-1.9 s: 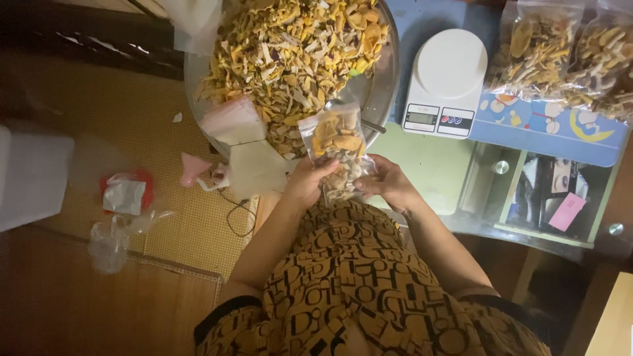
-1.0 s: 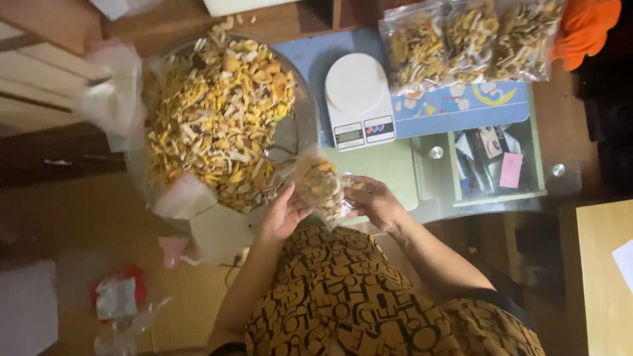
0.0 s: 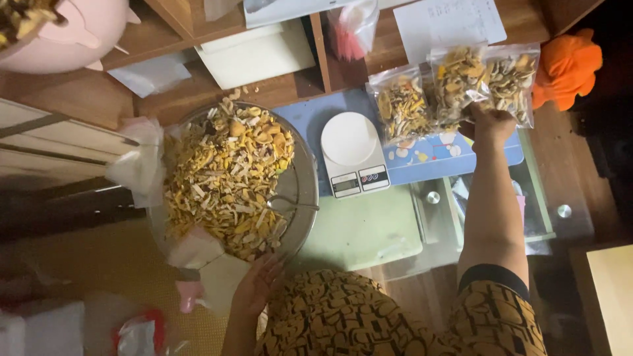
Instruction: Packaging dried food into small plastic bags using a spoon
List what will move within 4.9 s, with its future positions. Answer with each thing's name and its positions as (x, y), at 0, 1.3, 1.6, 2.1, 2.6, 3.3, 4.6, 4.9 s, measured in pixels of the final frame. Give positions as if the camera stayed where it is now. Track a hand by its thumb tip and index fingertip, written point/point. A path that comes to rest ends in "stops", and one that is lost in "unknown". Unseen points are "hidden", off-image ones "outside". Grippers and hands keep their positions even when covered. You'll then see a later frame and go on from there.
filled zip bag of dried food: (461, 81) (478, 116) stops
clear zip bag: hidden hidden hidden hidden hidden (199, 267) (231, 275) (233, 280)
left hand: (259, 261)/(269, 255) (239, 277)/(227, 266) (251, 272)/(234, 258) (253, 272)/(235, 263) (252, 270)/(234, 264) (254, 271)/(234, 264) (237, 290)/(229, 274) (237, 311)/(220, 288)
right hand: (477, 103)/(485, 112) (239, 270)/(235, 268) (215, 251)/(207, 248) (234, 253)/(216, 248) (220, 256)/(202, 254) (198, 266)/(201, 263) (246, 304)/(238, 292) (262, 286)/(257, 271)

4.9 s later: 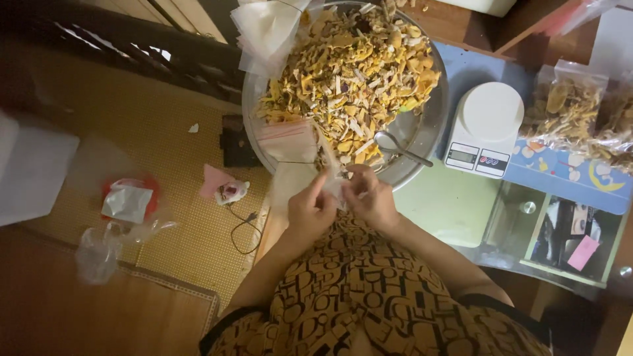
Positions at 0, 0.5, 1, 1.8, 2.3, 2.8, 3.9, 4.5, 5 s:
clear zip bag: (329, 166) (317, 200) (318, 195) (323, 195) (323, 195) (325, 193) (323, 184) (315, 189) (320, 189)
metal spoon: (402, 149) (402, 149) (388, 157) (395, 141) (399, 132) (377, 158) (362, 169) (382, 162) (363, 176)
left hand: (330, 195)/(330, 165) (300, 186)/(314, 179) (311, 177)/(315, 172) (319, 178)/(326, 173) (316, 176)/(321, 171) (318, 178)/(325, 170) (315, 167)/(319, 159) (300, 173)/(305, 162) (308, 171)/(313, 163)
right hand: (343, 187)/(349, 170) (364, 181)/(365, 171) (403, 167)/(419, 163) (402, 141)/(403, 141) (402, 142)/(398, 136) (390, 147)/(384, 146) (375, 186)/(371, 176) (386, 170)/(384, 165) (382, 165)/(379, 164)

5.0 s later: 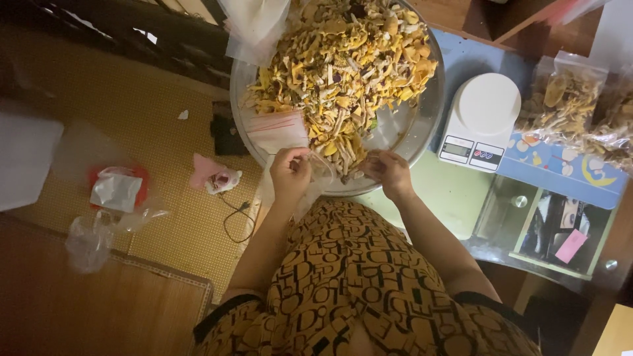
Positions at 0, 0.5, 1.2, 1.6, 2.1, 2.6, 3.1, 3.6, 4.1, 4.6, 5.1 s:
clear zip bag: (315, 178) (324, 176) (326, 171) (322, 174) (322, 172) (327, 174) (330, 176) (315, 178) (311, 177) (314, 178) (324, 170)
metal spoon: (360, 164) (379, 141) (368, 143) (401, 120) (367, 137) (376, 137) (341, 159) (402, 128) (358, 154) (364, 147) (371, 145)
left hand: (303, 160)/(308, 151) (320, 155)/(324, 149) (316, 154)/(319, 145) (312, 157)/(315, 147) (311, 158)/(315, 147) (320, 155)/(322, 147) (332, 154)/(330, 145) (308, 160)/(308, 146) (297, 161)/(299, 146) (304, 161)/(307, 149) (316, 154)/(318, 140)
right hand: (379, 153)/(376, 151) (400, 144)/(391, 140) (390, 162)/(386, 155) (400, 134)/(401, 125) (377, 139)/(373, 136) (395, 137)/(386, 134) (349, 175)/(345, 166) (409, 141)/(409, 131) (366, 159)/(361, 155) (383, 149)/(375, 145) (392, 146)/(381, 143)

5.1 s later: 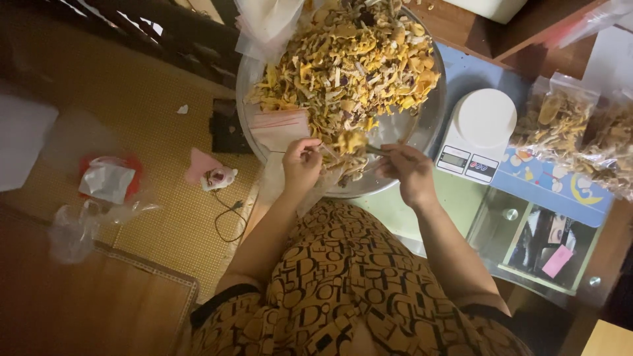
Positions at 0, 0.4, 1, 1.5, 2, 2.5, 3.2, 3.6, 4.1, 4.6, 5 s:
metal spoon: (373, 150) (337, 170) (410, 124) (376, 131) (367, 149) (374, 157) (414, 129) (394, 137) (375, 147) (353, 162) (375, 147)
left hand: (319, 155)/(321, 142) (322, 156)/(324, 146) (302, 162)/(307, 150) (305, 161)/(310, 150) (311, 159)/(314, 150) (322, 158)/(325, 145) (314, 160)/(318, 148) (314, 161)/(317, 148) (315, 160)/(318, 150) (320, 160)/(323, 148) (311, 160)/(314, 147)
right hand: (394, 152)/(383, 148) (348, 184)/(340, 179) (416, 138)/(417, 131) (377, 144)/(374, 136) (381, 155)/(377, 148) (388, 161)/(382, 155) (421, 146)/(420, 134) (395, 149)/(394, 140) (392, 156)/(386, 149) (367, 173)/(360, 163) (390, 166)/(387, 159)

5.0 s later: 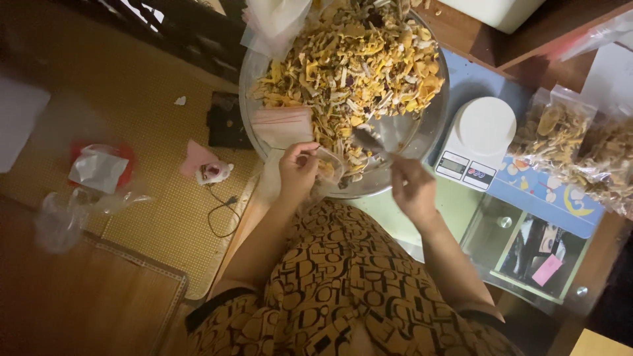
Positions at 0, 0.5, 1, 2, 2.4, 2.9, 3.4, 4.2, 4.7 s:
clear zip bag: (325, 173) (327, 172) (329, 173) (331, 169) (337, 165) (368, 174) (505, 116) (482, 124) (481, 127)
metal spoon: (378, 148) (380, 151) (374, 157) (392, 148) (387, 143) (389, 133) stops
left hand: (313, 158)/(317, 146) (315, 158)/(319, 147) (316, 159)/(320, 149) (315, 158)/(318, 140) (328, 153)/(324, 122) (364, 167)/(363, 131) (334, 154)/(333, 129) (330, 156)/(330, 137) (329, 161)/(329, 140)
right hand: (391, 168)/(389, 161) (385, 167)/(387, 158) (387, 164)/(382, 158) (406, 165)/(404, 158) (396, 163)/(398, 162) (386, 167)/(380, 159) (524, 139)/(526, 134) (481, 170)/(483, 161) (478, 174)/(480, 166)

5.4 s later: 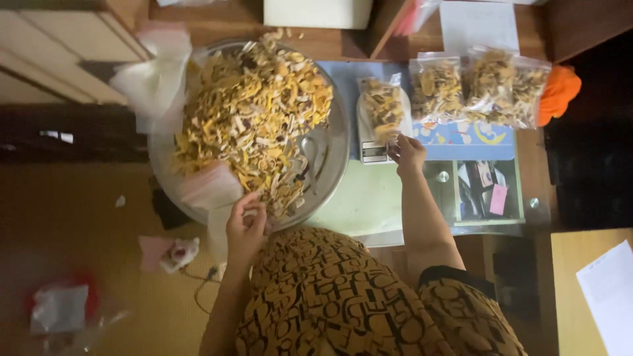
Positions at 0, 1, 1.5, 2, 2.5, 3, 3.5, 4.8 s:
clear zip bag: (383, 107) (302, 222) (278, 243) (262, 237) (274, 210) (278, 212) (277, 212) (283, 225)
left hand: (260, 208)/(256, 195) (287, 213)/(295, 206) (269, 217)/(273, 216) (234, 201)/(256, 197) (280, 212)/(276, 207) (283, 217)/(270, 207) (281, 215)/(268, 202) (278, 221)/(277, 212)
right hand: (402, 135)/(403, 136) (305, 207)/(299, 203) (306, 232)/(302, 214) (282, 227)/(274, 218) (285, 191)/(287, 197) (283, 216)/(286, 206) (282, 218)/(282, 204) (290, 208)/(286, 205)

